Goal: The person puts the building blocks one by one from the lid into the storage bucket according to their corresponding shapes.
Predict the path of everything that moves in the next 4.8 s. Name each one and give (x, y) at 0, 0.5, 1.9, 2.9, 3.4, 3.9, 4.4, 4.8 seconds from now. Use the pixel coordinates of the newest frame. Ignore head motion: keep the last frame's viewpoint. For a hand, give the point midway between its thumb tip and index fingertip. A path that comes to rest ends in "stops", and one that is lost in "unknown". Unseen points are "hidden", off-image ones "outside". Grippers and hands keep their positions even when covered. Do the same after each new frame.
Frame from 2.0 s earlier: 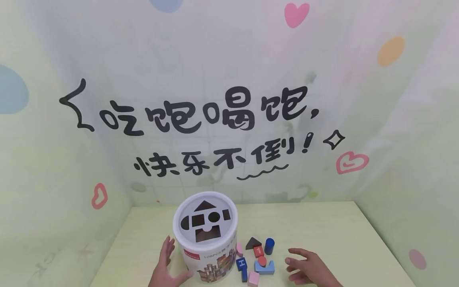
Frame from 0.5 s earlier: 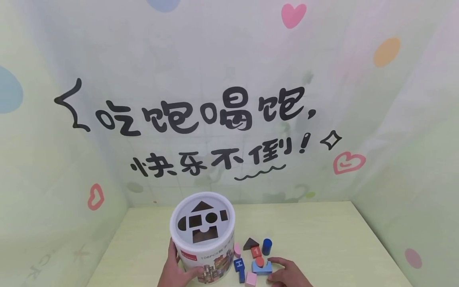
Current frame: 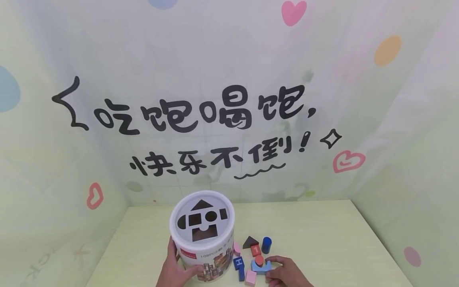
light blue arch block: (261, 267) (262, 267) (257, 245) (250, 232) (246, 228) (241, 225) (232, 225) (225, 224)
right hand: (260, 267) (260, 267) (255, 243) (249, 229) (247, 226) (242, 222) (232, 222) (226, 221)

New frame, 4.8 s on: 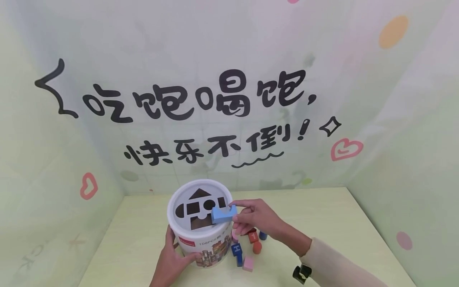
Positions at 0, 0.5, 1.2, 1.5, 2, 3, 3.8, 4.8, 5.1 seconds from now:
light blue arch block: (224, 214) (214, 215) (203, 222) (203, 222) (203, 220) hidden hidden hidden hidden
right hand: (224, 211) (215, 212) (203, 219) (202, 218) (203, 215) (215, 211) (238, 208) (254, 221) (256, 223)

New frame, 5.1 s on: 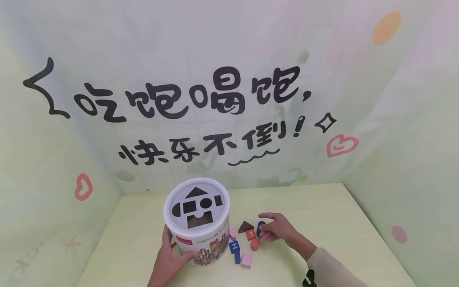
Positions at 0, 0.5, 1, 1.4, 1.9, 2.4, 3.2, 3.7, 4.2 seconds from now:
dark blue cylinder block: (260, 229) (261, 229) (261, 228) (261, 228) (259, 223) (252, 219) (243, 218) (242, 217) (239, 216)
right hand: (253, 221) (253, 224) (252, 227) (252, 227) (250, 227) (242, 223) (234, 223) (233, 224) (229, 223)

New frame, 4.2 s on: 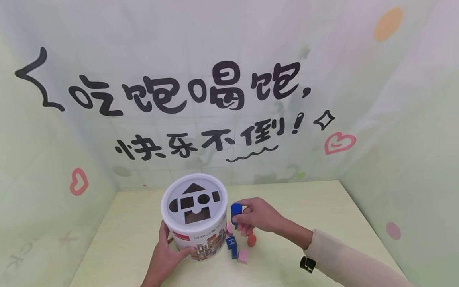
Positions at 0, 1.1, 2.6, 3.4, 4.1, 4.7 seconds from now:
dark blue cylinder block: (237, 213) (229, 204) (211, 190) (203, 190) hidden hidden
right hand: (227, 219) (218, 206) (201, 194) (192, 194) (207, 189) (227, 188)

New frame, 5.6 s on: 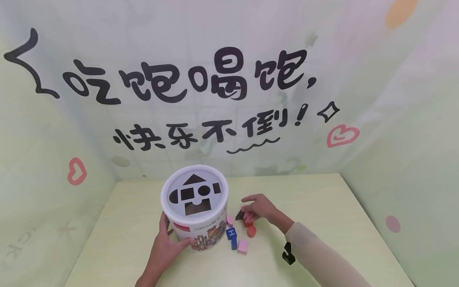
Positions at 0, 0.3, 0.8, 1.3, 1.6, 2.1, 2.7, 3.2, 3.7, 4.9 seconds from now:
dark brown triangular block: (241, 215) (241, 215) (241, 214) (241, 213) (241, 212) (241, 205) (241, 195) (238, 187) (234, 183) (213, 180)
right hand: (235, 205) (237, 209) (236, 212) (235, 214) (235, 211) (236, 204) (234, 195) (232, 187) (228, 182) (206, 181)

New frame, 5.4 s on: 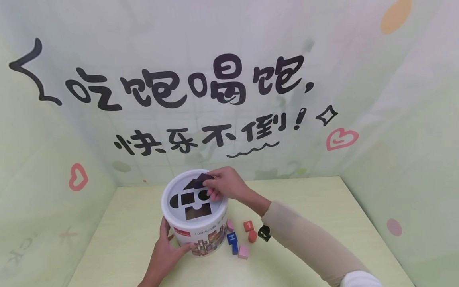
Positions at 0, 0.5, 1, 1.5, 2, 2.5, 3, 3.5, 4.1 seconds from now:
dark brown triangular block: (204, 179) (193, 182) (193, 181) hidden hidden hidden hidden hidden hidden
right hand: (196, 182) (187, 182) (187, 180) (189, 179) (200, 176) (209, 180) (220, 184) (232, 193) (240, 210)

